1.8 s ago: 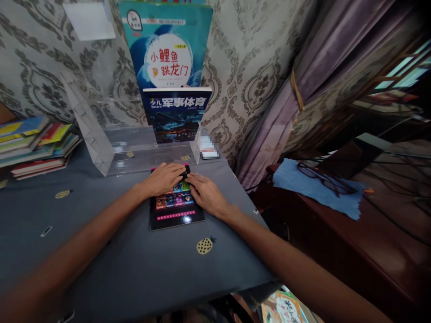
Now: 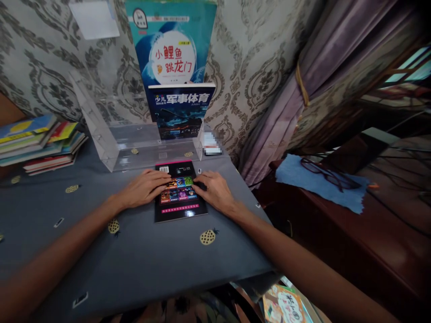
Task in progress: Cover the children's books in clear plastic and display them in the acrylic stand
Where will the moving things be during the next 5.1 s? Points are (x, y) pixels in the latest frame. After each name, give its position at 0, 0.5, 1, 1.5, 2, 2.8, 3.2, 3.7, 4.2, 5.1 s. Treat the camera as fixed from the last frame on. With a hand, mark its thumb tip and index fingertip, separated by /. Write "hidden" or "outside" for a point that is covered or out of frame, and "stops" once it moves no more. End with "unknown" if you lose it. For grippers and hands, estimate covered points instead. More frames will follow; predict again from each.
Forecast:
left hand: (166, 186)/(174, 182) (180, 184)/(187, 180) (164, 192)/(172, 187) (187, 189)/(194, 182) (171, 199)/(180, 192) (163, 207)/(174, 200) (197, 206)/(203, 198) (155, 216)/(168, 208) (176, 216)/(187, 208) (154, 229)/(168, 220)
right hand: (192, 184)/(192, 183) (195, 184)/(193, 184) (199, 188)/(193, 185) (200, 187)/(192, 186) (199, 186)/(197, 194) (203, 185)/(196, 176) (203, 184)/(196, 175) (202, 190)/(194, 186) (204, 193)/(196, 191) (209, 205)/(199, 201)

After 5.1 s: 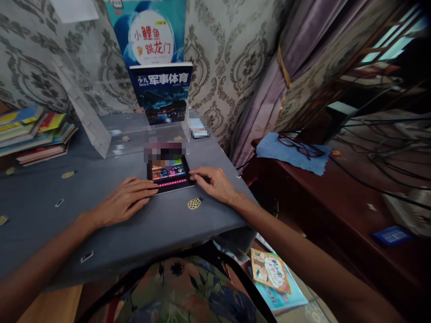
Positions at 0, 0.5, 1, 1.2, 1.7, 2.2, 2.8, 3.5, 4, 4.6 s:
left hand: (148, 198)/(161, 192) (191, 195)/(197, 189) (187, 163)/(191, 160) (184, 153)/(187, 149) (155, 154)/(160, 150) (143, 178)/(151, 171) (141, 203)/(154, 194) (140, 202)/(153, 194) (142, 204)/(155, 194) (144, 185)/(153, 178)
right hand: (195, 176)/(187, 174) (196, 175)/(189, 173) (197, 174)/(188, 173) (194, 178)/(187, 177) (194, 178)/(187, 177) (194, 178)/(186, 178) (160, 167)/(155, 164) (184, 175)/(176, 171) (187, 187)/(180, 183) (187, 187)/(180, 183)

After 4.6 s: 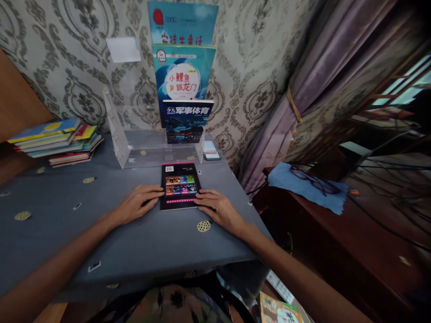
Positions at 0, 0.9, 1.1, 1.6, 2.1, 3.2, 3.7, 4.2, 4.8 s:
left hand: (156, 199)/(165, 194) (151, 213)/(165, 205) (149, 224)/(162, 218) (167, 188)/(170, 181) stops
right hand: (198, 207)/(191, 202) (197, 207)/(190, 202) (197, 207)/(190, 203) (171, 182)/(164, 179) (187, 171)/(182, 167) (198, 212)/(194, 206) (204, 205)/(196, 203) (202, 194)/(195, 190) (194, 170)/(190, 166)

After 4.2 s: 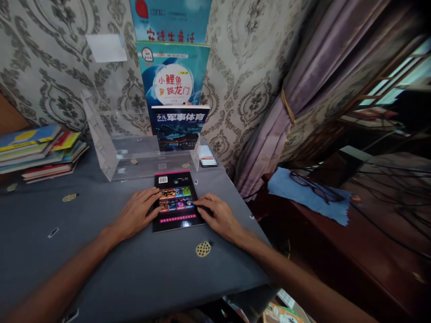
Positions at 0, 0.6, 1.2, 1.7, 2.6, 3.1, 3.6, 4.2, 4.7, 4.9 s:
black children's book with pink stripes: (176, 200) (176, 200) (176, 200) (176, 200) (176, 200) (176, 200) (176, 200) (175, 200) (151, 208) (148, 195)
left hand: (160, 207)/(162, 194) (160, 207)/(163, 194) (157, 187)/(161, 179) (159, 186)/(162, 179) (183, 187)/(188, 180) (189, 197)/(192, 188) (194, 221)/(202, 214) (195, 232)/(203, 223) (157, 234)/(159, 231) (150, 216)/(157, 209)
right hand: (199, 209)/(191, 205) (189, 180)/(184, 175) (188, 179)/(183, 176) (178, 181)/(173, 177) (191, 171)/(185, 170) (191, 172)/(184, 170) (190, 173)/(184, 171) (190, 177)/(184, 174) (184, 193)/(179, 192) (180, 196)/(176, 194)

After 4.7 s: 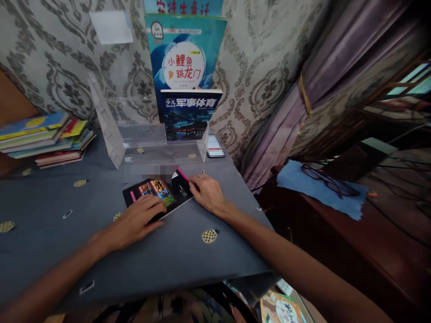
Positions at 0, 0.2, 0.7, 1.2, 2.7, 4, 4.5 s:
black children's book with pink stripes: (159, 195) (156, 183) stops
left hand: (165, 220)/(166, 216) (158, 203)/(164, 196) (153, 191)/(160, 185) (141, 175)/(144, 169) (123, 206)/(133, 196) (135, 184)/(138, 180) (170, 171)/(173, 168)
right hand: (191, 182)/(186, 181) (187, 185)/(183, 183) (185, 184)/(181, 183) (148, 181)/(143, 173) (179, 175)/(174, 168) (186, 193)/(179, 189) (186, 194)/(179, 190)

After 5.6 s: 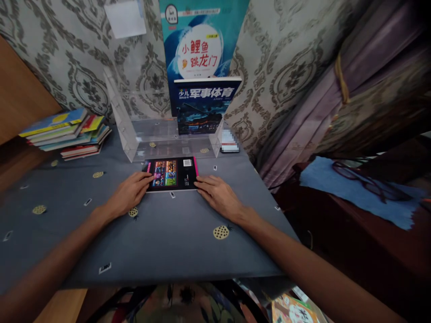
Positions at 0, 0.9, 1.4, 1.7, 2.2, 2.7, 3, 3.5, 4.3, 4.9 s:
left hand: (148, 184)/(156, 178) (188, 190)/(186, 179) (188, 187)/(187, 180) (188, 185)/(187, 180) (182, 190)/(185, 181) (141, 190)/(147, 178) (140, 192)/(146, 182) (138, 189)/(145, 184) (140, 197)/(146, 192) (160, 164)/(159, 163)
right hand: (198, 189)/(191, 185) (206, 179)/(196, 174) (208, 174)/(198, 168) (208, 173)/(199, 167) (202, 187)/(194, 182) (180, 193)/(173, 191) (156, 193)/(146, 189) (157, 189)/(143, 183) (157, 194)/(145, 192) (185, 194)/(177, 193)

